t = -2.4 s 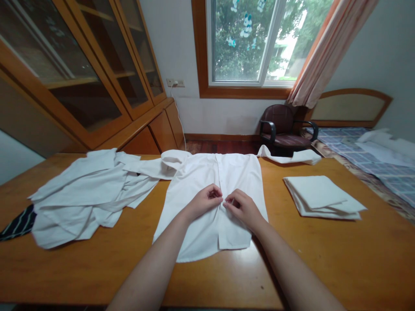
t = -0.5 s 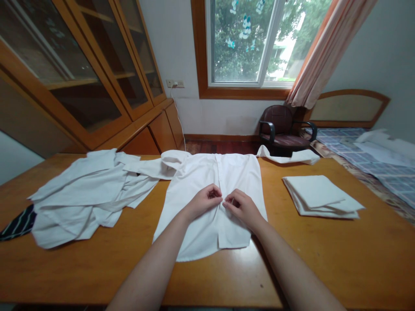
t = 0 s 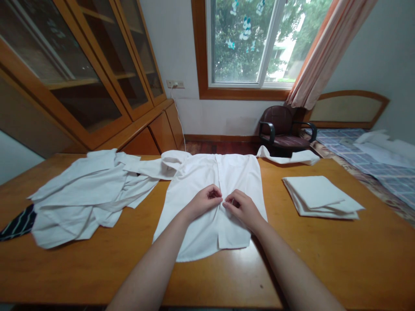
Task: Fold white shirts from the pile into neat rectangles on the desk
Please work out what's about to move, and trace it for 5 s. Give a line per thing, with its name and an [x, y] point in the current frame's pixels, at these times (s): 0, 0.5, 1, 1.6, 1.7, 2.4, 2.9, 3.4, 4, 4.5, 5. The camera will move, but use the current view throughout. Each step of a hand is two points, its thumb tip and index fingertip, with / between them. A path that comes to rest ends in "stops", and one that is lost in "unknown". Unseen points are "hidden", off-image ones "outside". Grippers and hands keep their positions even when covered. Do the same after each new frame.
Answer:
white button-up shirt: [217, 194] [217, 193] [215, 195] [221, 208] [220, 212] [215, 225] stops
left hand: [223, 200]/[220, 197] [220, 193]/[218, 194] [199, 183]/[202, 181] [204, 196]/[204, 186] [203, 201]/[202, 190] [197, 221]/[198, 205] [190, 229]/[192, 211] [187, 241]/[189, 222] [211, 190]/[210, 179] [209, 202]/[208, 189] [193, 198]/[188, 186]
right hand: [224, 203]/[226, 205] [237, 191]/[234, 197] [243, 188]/[239, 194] [256, 207]/[256, 217] [256, 214]/[257, 224] [247, 206]/[243, 202] [251, 216]/[248, 202] [254, 233]/[251, 216] [228, 190]/[230, 180] [228, 204]/[231, 189] [236, 193]/[240, 182]

